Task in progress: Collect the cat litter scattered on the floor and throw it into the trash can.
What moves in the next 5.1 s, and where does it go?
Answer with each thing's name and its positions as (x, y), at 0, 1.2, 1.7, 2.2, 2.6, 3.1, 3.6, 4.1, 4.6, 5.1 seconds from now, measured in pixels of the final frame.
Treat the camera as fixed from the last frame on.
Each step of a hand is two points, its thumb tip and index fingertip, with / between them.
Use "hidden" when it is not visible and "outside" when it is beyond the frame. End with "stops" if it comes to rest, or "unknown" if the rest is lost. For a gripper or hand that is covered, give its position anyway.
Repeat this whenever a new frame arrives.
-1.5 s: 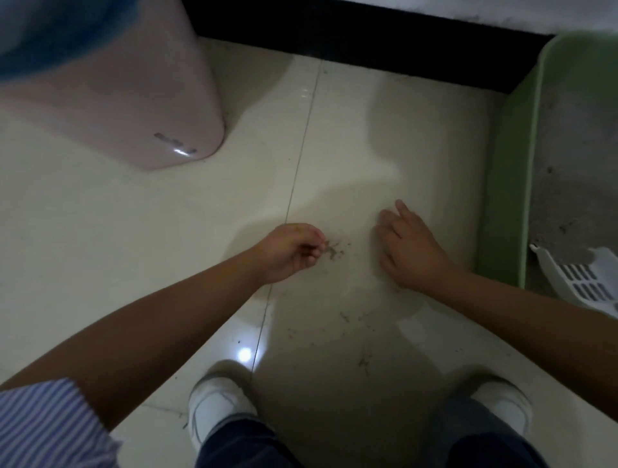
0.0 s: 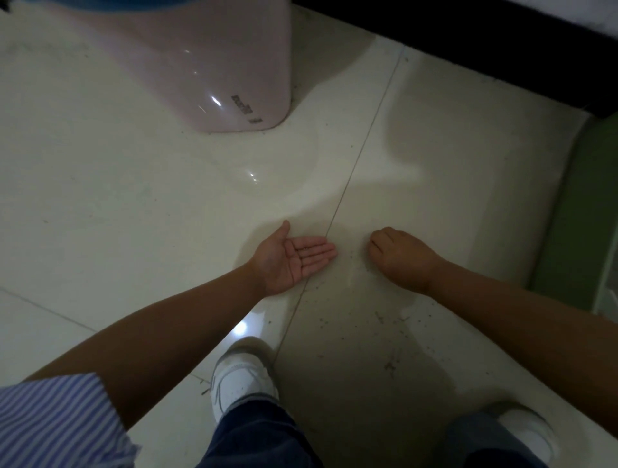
gray cat litter granules: hidden (301, 255) (303, 255) (306, 259) (286, 261) (293, 264) (310, 261) stops
left hand: (290, 223)/(332, 248) (302, 230)/(333, 249) (297, 228)/(332, 251) (309, 236)/(334, 254) (290, 237)/(314, 252) (300, 239)/(321, 260) (311, 232)/(335, 256) (310, 232)/(335, 254) (304, 231)/(333, 254) (308, 235)/(329, 253)
right hand: (389, 253)/(395, 263) (394, 270)/(394, 262) (380, 241)/(377, 251) (381, 249)/(377, 252) (386, 276)/(375, 264) (362, 256)/(360, 252) (374, 269)/(384, 233) (404, 284)/(392, 275) (378, 243)/(373, 243) (372, 251)/(368, 250)

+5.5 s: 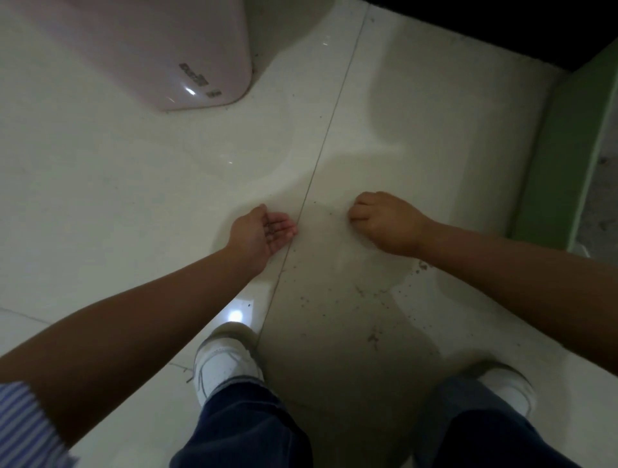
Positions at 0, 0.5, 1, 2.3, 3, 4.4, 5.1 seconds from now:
gray cat litter granules: (271, 232) (268, 230) (267, 232) (271, 238) (283, 240) (289, 235) (292, 237)
left hand: (265, 206)/(288, 220) (264, 205)/(288, 219) (245, 201)/(292, 221) (264, 215)/(295, 232) (273, 213)/(307, 234) (284, 206)/(315, 230) (289, 215)/(315, 231)
right hand: (368, 228)/(374, 239) (354, 218)/(352, 213) (375, 227)/(382, 238) (340, 224)/(332, 217) (359, 226)/(354, 216) (374, 220)/(377, 230) (372, 224)/(372, 221)

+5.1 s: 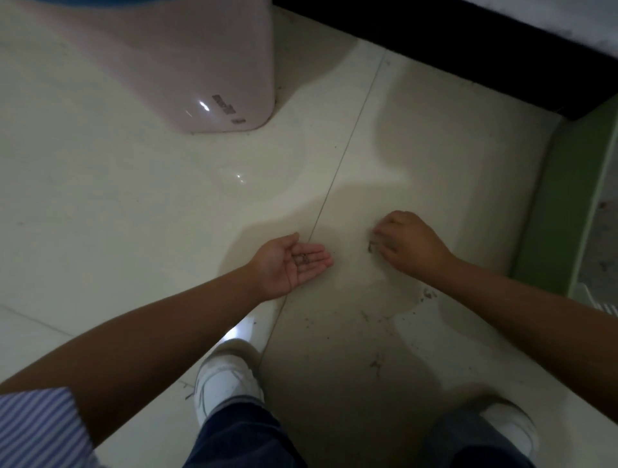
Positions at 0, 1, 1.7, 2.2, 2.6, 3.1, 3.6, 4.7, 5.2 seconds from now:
gray cat litter granules: (302, 260) (300, 265) (299, 274) (306, 272) (311, 274) (234, 295) (203, 288) (259, 278) (305, 264)
left hand: (300, 238)/(325, 255) (296, 242)/(323, 261) (302, 254)/(321, 269) (303, 248)/(330, 271) (309, 255)/(331, 273) (229, 272)/(258, 287) (193, 263)/(220, 272) (253, 252)/(278, 268) (302, 240)/(326, 258)
right hand: (380, 252)/(380, 248) (352, 237)/(345, 245) (379, 260)/(393, 268) (383, 271)/(386, 261) (370, 236)/(373, 238) (321, 284)/(343, 257) (262, 297)/(266, 260) (321, 270)/(336, 214) (392, 267)/(393, 250)

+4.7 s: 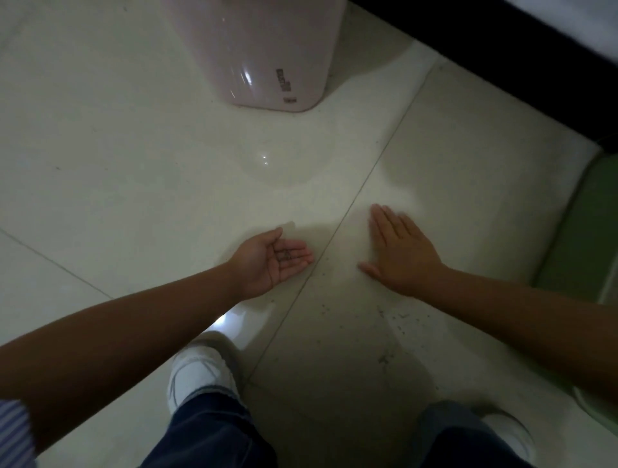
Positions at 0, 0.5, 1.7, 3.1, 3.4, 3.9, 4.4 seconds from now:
gray cat litter granules: (287, 257) (333, 251) (323, 257) (233, 241) (259, 255) (293, 254) (302, 262)
left hand: (284, 231)/(308, 250) (332, 227)/(354, 248) (321, 237)/(343, 256) (231, 220)/(263, 231) (256, 231)/(282, 248) (292, 230)/(319, 251) (301, 240)/(327, 263)
right hand: (348, 258)/(368, 208) (414, 267)/(418, 251) (382, 245)/(385, 233) (316, 322)/(315, 300) (320, 307)/(321, 274) (353, 289)/(358, 258) (368, 268)/(381, 252)

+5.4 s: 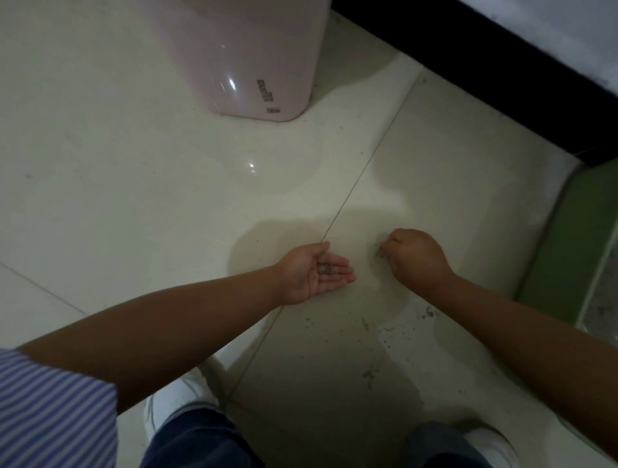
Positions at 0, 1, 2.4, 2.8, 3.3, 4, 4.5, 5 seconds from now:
gray cat litter granules: (326, 269) (326, 267) (318, 276) (320, 278) (319, 277) (322, 271) (329, 181) outside
left hand: (329, 247)/(348, 269) (326, 249)/(346, 265) (321, 258)/(341, 276) (322, 258)/(341, 276) (322, 258)/(340, 276) (318, 245)/(344, 268) (318, 155)/(357, 168) unknown
right hand: (407, 287)/(400, 273) (397, 248)/(398, 239) (389, 272)/(386, 264) (395, 264)/(379, 256) (423, 299)/(410, 281) (365, 256)/(359, 250) (423, 184)/(414, 181) outside

